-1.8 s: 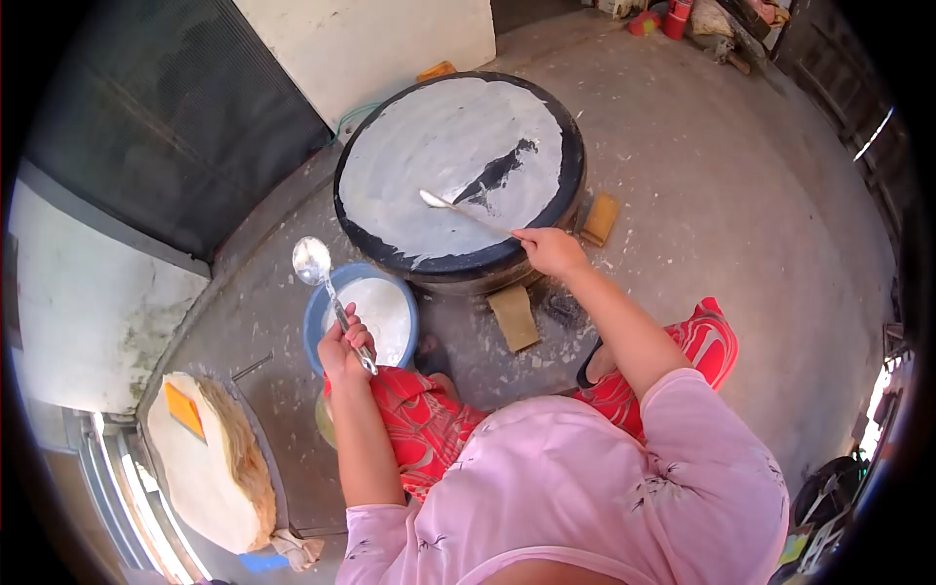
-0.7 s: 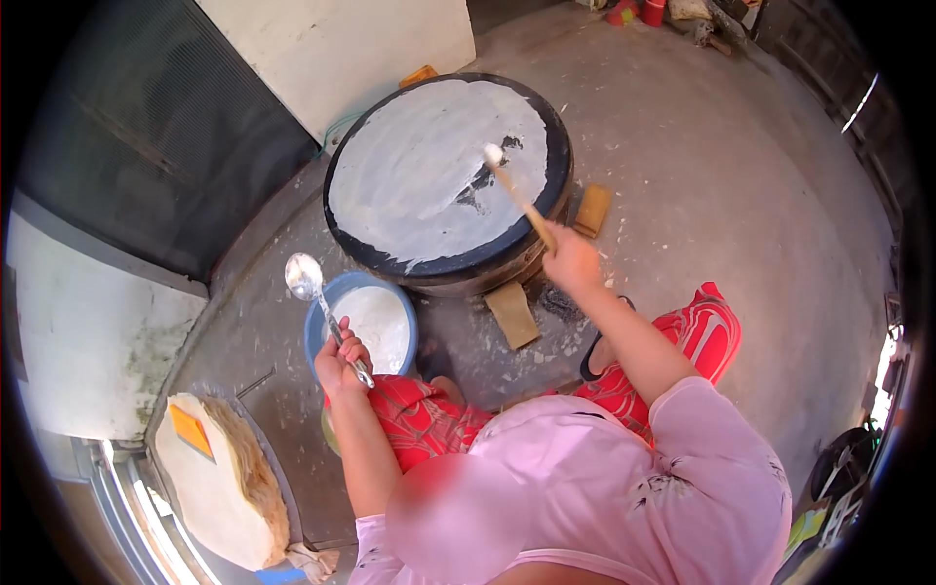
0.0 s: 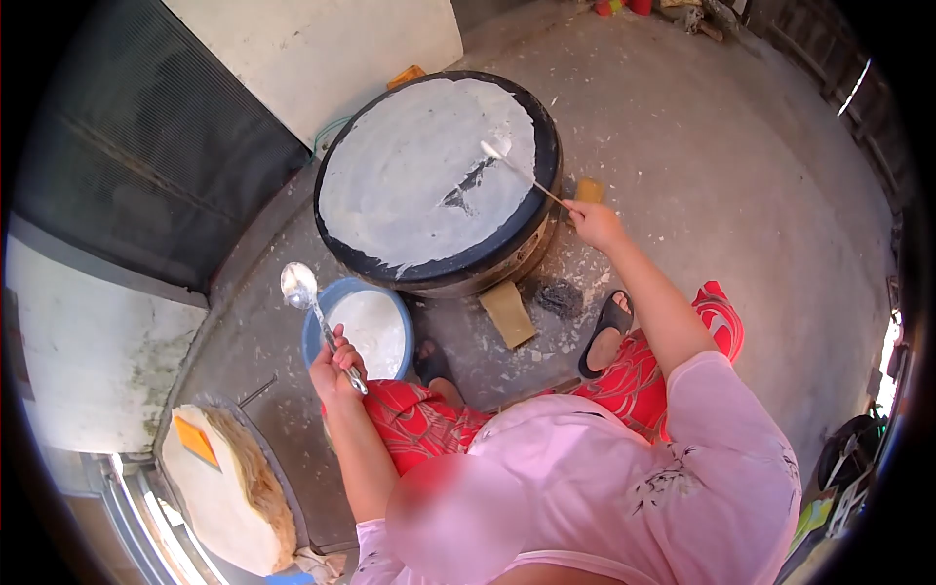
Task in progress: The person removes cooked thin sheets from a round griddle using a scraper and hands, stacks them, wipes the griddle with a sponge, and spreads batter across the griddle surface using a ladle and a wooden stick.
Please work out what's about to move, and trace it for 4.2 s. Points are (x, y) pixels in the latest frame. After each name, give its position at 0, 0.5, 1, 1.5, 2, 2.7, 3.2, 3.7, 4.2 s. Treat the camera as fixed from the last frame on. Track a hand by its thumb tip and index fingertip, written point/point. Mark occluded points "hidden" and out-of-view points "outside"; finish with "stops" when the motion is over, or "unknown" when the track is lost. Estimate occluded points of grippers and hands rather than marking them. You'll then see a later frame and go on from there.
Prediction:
long wooden spreading stick: (529, 178) (500, 228) (517, 235) (471, 271) (516, 224) (504, 249) (505, 279) (490, 208) (519, 201)
metal ladle: (317, 312) (320, 314) (355, 284) (416, 256) (342, 252) (320, 378) (349, 351) stops
left hand: (325, 340)/(337, 326) (325, 342)/(337, 327) (362, 338)/(377, 328) (434, 307)/(442, 307) (333, 329)/(357, 301) (317, 402)/(323, 395) (342, 393)/(353, 382) (367, 424)/(375, 414) (353, 427)/(362, 417)
right hand: (574, 211)/(567, 201) (554, 254)/(546, 243) (555, 277)/(547, 267) (510, 312)/(503, 298) (535, 281)/(533, 264) (558, 307)/(544, 286) (544, 311)/(531, 293) (521, 250)/(514, 238) (542, 247)/(539, 231)

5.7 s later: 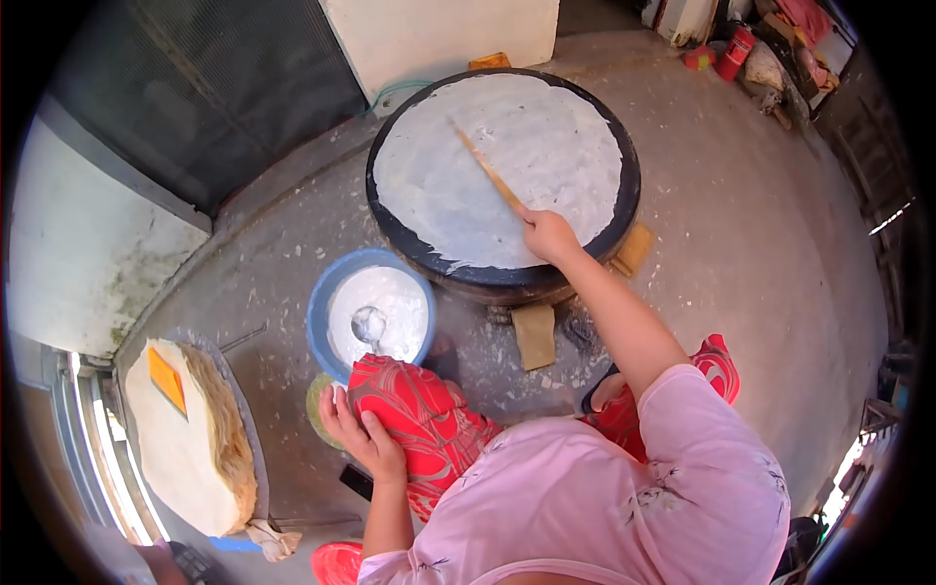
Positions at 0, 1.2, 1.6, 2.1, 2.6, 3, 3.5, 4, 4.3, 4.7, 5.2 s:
long wooden spreading stick: (490, 171) (559, 160) (519, 200) (517, 161) (525, 181) (444, 234) (571, 239) (588, 226) (445, 305) (403, 300) (408, 311)
left hand: (366, 413)/(339, 391) (364, 411)/(343, 388) (367, 411)/(345, 389) (366, 410)/(344, 389) (363, 413)/(344, 391) (364, 413)/(346, 389) (365, 413)/(346, 389) (364, 414)/(347, 389) (359, 416)/(340, 392) (357, 419)/(336, 397) (188, 396)/(177, 390)
right hand: (537, 223)/(526, 205) (584, 207)/(575, 192) (557, 239)/(545, 224) (560, 216)/(554, 198) (562, 234)/(552, 219) (523, 267)/(509, 253) (602, 313)/(594, 295) (606, 320)/(608, 291) (512, 357)/(502, 337) (438, 348)/(433, 325) (537, 378)/(533, 370)

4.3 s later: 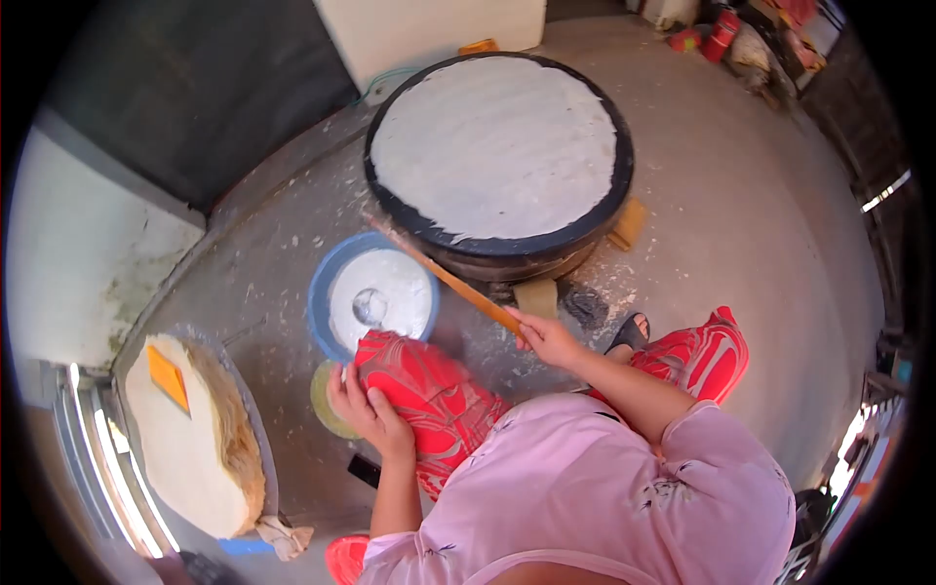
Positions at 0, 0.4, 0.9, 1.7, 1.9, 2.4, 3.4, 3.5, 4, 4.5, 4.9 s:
long wooden spreading stick: (450, 279) (407, 279) (415, 297) stops
orange scraper with metal edge: (168, 379) (168, 379) (168, 379) (146, 364) (133, 368) (428, 288) (626, 98) (599, 80) (511, 46) (353, 139) (501, 247)
left hand: (373, 389)/(351, 366) (370, 394)/(347, 372) (191, 388)/(180, 383) (158, 379)/(160, 385) (138, 387)/(141, 394) (383, 337)/(385, 308) (415, 323)/(388, 301) (416, 312)/(389, 291) (401, 286)/(375, 276) (398, 295)/(372, 288) (388, 343)/(363, 325)
right hand: (521, 326)/(509, 308) (445, 324)/(438, 302) (543, 352)/(538, 345) (543, 362)/(540, 353) (525, 352)/(522, 342) (480, 273)/(457, 250) (630, 98)/(646, 84) (614, 80)/(626, 65) (525, 37)/(519, 23) (367, 122)/(344, 123) (505, 280)/(504, 279)

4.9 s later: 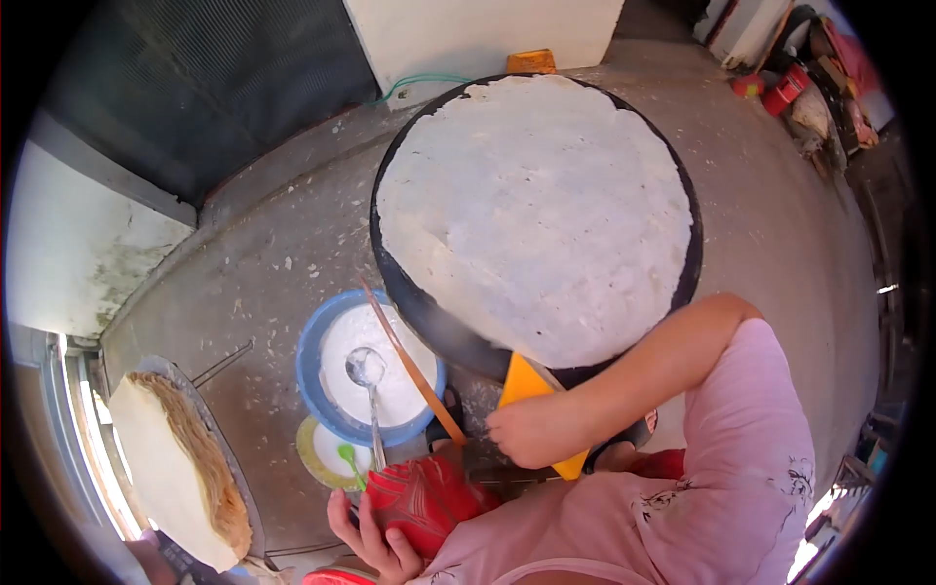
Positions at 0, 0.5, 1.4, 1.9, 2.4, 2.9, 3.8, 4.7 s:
orange scraper with metal edge: (534, 402) (729, 253) (621, 462) (621, 468) (564, 356) (524, 367) (602, 454) (657, 457)
large thin round pancake sheet: (534, 216) (534, 216) (575, 231) (576, 204) (572, 191) (578, 185) (584, 234) (553, 229)
left hand: (393, 527)/(364, 497) (391, 536)/(372, 509) (517, 379)/(538, 344) (513, 291)/(507, 286) (512, 258)/(506, 246) (529, 216)/(524, 206) (489, 368)/(500, 349) (430, 296)/(428, 296)
right hand: (531, 446)/(530, 440) (724, 258)/(734, 249) (629, 442)/(637, 418) (621, 459)/(625, 437) (545, 363)/(545, 356) (513, 359)/(509, 351) (608, 453)/(608, 428) (674, 448)/(660, 417)

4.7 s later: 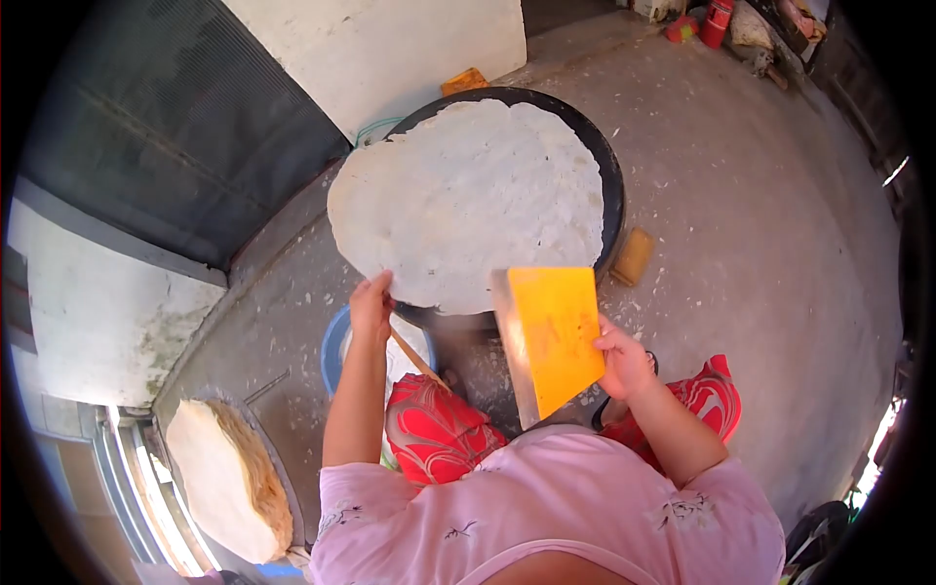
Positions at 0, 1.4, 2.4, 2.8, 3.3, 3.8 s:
orange scraper with metal edge: (548, 339) (187, 496) (354, 339) (357, 329) (238, 445) (209, 449)
large thin round pancake sheet: (468, 205) (130, 458) (222, 491) stops
left hand: (386, 271)/(386, 273) (145, 528)/(130, 519) (249, 538)/(242, 533) (253, 518)/(244, 515) (254, 502)/(250, 486) (221, 465)/(220, 463)
right hand: (589, 342)/(571, 319) (130, 459)/(123, 455) (309, 323)/(310, 312) (323, 317)/(331, 331) (247, 438)/(245, 433) (376, 363)/(379, 366)

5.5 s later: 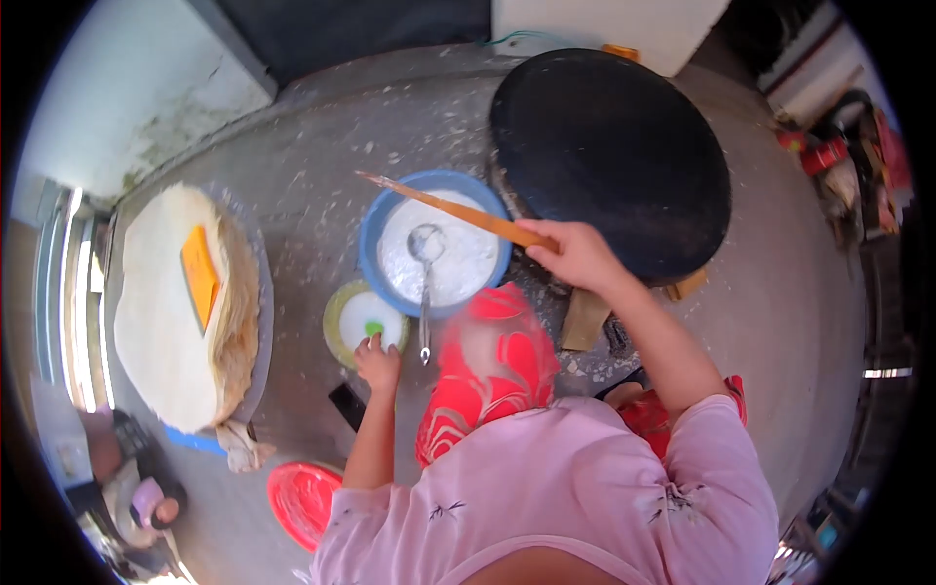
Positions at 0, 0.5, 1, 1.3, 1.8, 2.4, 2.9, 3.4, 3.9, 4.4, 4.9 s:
long wooden spreading stick: (459, 212) (379, 315) (384, 321) (385, 315) (382, 306) (441, 253) (557, 247) (586, 239) (583, 251) stops
metal ladle: (426, 278) (426, 278) (426, 278) (426, 278) (426, 278) (426, 278) (429, 277) (442, 267) (414, 271) (435, 274) (425, 258)
small green spatula: (374, 331) (372, 338) (356, 335) (363, 330) (353, 344) (373, 335) (401, 387) stops
left hand: (389, 348)/(379, 336) (383, 373)/(386, 375) (374, 361)/(381, 364) (382, 362)/(389, 365) (367, 377)/(366, 381) (384, 363)/(390, 370) (423, 307)/(443, 316) (430, 311)/(429, 314) (413, 310)/(411, 317) (419, 305)/(416, 309) (419, 295)/(428, 302)
right hand: (533, 253)/(519, 229) (416, 316)/(416, 309) (426, 318)/(416, 314) (419, 307)/(414, 310) (432, 307)/(415, 302) (522, 273)/(504, 259) (651, 310)/(639, 292) (659, 314)/(651, 295) (658, 323)/(651, 305) stops

